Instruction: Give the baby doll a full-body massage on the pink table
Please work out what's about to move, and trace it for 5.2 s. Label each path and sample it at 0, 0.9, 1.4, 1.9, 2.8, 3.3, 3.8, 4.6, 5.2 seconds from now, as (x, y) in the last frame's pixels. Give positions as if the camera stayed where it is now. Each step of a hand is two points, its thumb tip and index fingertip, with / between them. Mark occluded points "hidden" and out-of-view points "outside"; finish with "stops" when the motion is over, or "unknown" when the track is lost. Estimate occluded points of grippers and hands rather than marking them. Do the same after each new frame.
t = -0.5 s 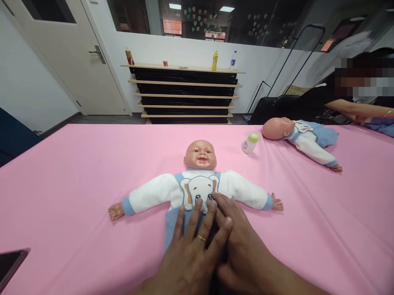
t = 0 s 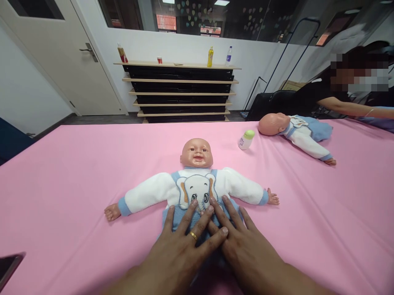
baby doll in blue and white elephant romper: (197, 203) (198, 201) (197, 201) (196, 201) (198, 205) (196, 209) (199, 214) (205, 205) (205, 205)
left hand: (202, 254)/(226, 231) (204, 227)/(206, 195) (206, 225)/(199, 192) (218, 265)/(228, 223) (200, 214)/(201, 189) (201, 212)/(202, 188) (202, 207)/(200, 187) (231, 128)/(236, 135) (229, 124)/(244, 128)
right hand: (221, 238)/(199, 216) (207, 231)/(200, 194) (206, 234)/(196, 194) (214, 228)/(214, 199) (209, 228)/(201, 197) (208, 225)/(199, 195) (208, 221)/(200, 196) (255, 145)/(257, 126) (228, 195)/(237, 157)

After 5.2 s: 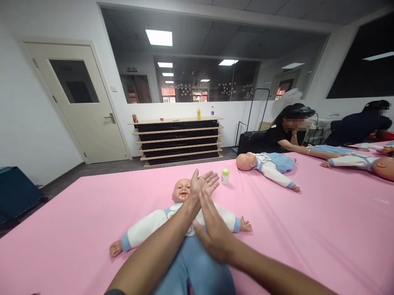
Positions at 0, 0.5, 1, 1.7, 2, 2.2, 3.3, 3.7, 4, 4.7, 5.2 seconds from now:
left hand: (201, 169)/(213, 170) (188, 233)/(187, 211) (192, 252)/(193, 225) (187, 237)/(190, 218) (183, 233)/(182, 213) (181, 232)/(180, 214) (192, 242)/(192, 217) (184, 234)/(179, 212) (186, 238)/(183, 214) (184, 233)/(182, 212) (184, 235)/(181, 213)
right hand: (197, 218)/(201, 191) (187, 224)/(182, 211) (174, 255)/(167, 235) (189, 241)/(191, 215) (186, 243)/(180, 230) (183, 246)/(174, 234) (192, 234)/(191, 212) (184, 242)/(175, 230) (185, 238)/(183, 215) (185, 242)/(178, 237) (187, 232)/(192, 212)

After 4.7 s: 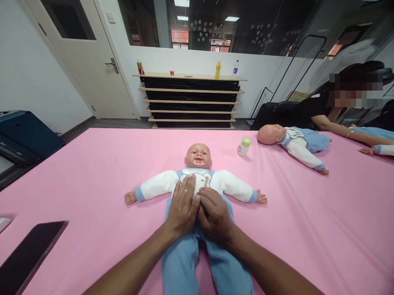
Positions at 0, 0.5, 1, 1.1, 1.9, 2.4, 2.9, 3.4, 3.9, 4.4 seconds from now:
left hand: (198, 196)/(197, 177) (198, 198)/(196, 178) (210, 215)/(207, 182) (207, 208)/(206, 181) (205, 214)/(201, 183) (203, 200)/(204, 181) (196, 196)/(198, 180) (198, 199)/(197, 179) (203, 203)/(204, 182) (195, 199)/(190, 177)
right hand: (200, 205)/(192, 200) (201, 196)/(206, 178) (201, 208)/(193, 198) (199, 209)/(188, 198) (196, 214)/(188, 200) (197, 205)/(192, 182) (197, 208)/(192, 193) (199, 198)/(200, 180) (208, 195)/(213, 176) (194, 204)/(191, 185)

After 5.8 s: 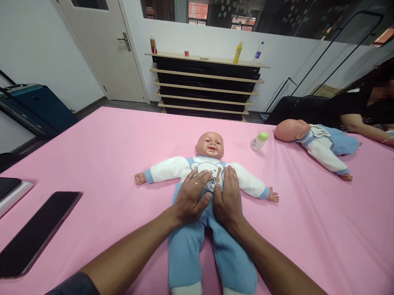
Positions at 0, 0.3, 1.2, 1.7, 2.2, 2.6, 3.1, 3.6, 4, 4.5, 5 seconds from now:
left hand: (210, 195)/(215, 174) (204, 182)/(203, 164) (207, 183)/(209, 167) (209, 192)/(208, 167) (209, 184)/(210, 166) (204, 182)/(201, 162) (211, 193)/(217, 174) (201, 180)/(197, 161) (210, 196)/(215, 175) (201, 179)/(199, 162) (215, 195)/(219, 174)
right hand: (218, 185)/(224, 167) (205, 197)/(197, 184) (210, 195)/(209, 175) (207, 185)/(210, 166) (218, 186)/(224, 168) (205, 187)/(203, 170) (217, 181)/(225, 165) (205, 190)/(200, 174) (215, 181)/(221, 164) (206, 193)/(198, 179) (220, 179)/(225, 164)

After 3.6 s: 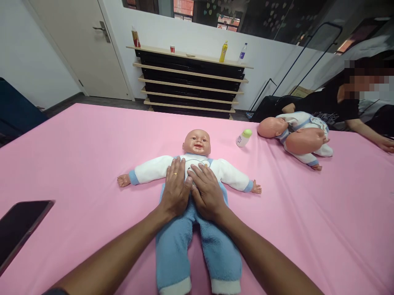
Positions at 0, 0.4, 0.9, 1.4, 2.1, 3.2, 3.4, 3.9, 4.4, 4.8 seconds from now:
left hand: (189, 178)/(185, 159) (198, 193)/(203, 172) (189, 177)/(187, 160) (203, 192)/(206, 171) (209, 204)/(212, 174) (198, 180)/(196, 162) (197, 175)/(189, 159) unknown
right hand: (193, 187)/(188, 172) (203, 178)/(209, 161) (194, 190)/(186, 177) (208, 176)/(212, 160) (206, 176)/(208, 160) (199, 178)/(199, 162) (198, 176)/(202, 160) unknown

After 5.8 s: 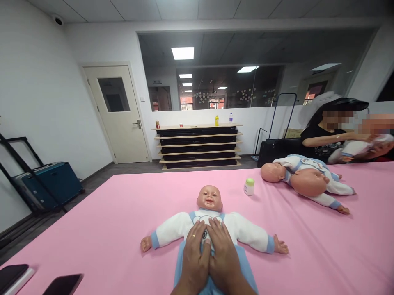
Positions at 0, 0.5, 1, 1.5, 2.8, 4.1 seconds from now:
left hand: (206, 240)/(207, 223) (205, 243)/(208, 225) (200, 239)/(204, 224) (205, 246)/(208, 227) (203, 240)/(206, 223) (185, 225)/(182, 215)
right hand: (210, 242)/(205, 224) (213, 240)/(209, 221) (216, 242)/(211, 224) (214, 241)/(210, 223) (216, 238)/(212, 221) (231, 223)/(232, 215)

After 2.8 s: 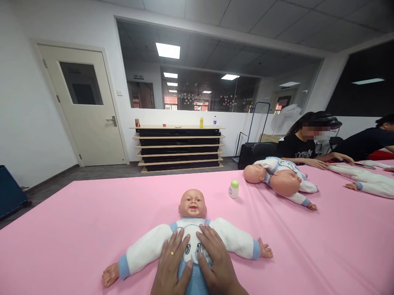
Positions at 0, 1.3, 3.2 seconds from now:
left hand: (186, 257)/(190, 236) (165, 240)/(162, 228) (126, 275)/(124, 246)
right hand: (202, 253)/(197, 233) (218, 232)/(218, 221) (255, 244)/(249, 230)

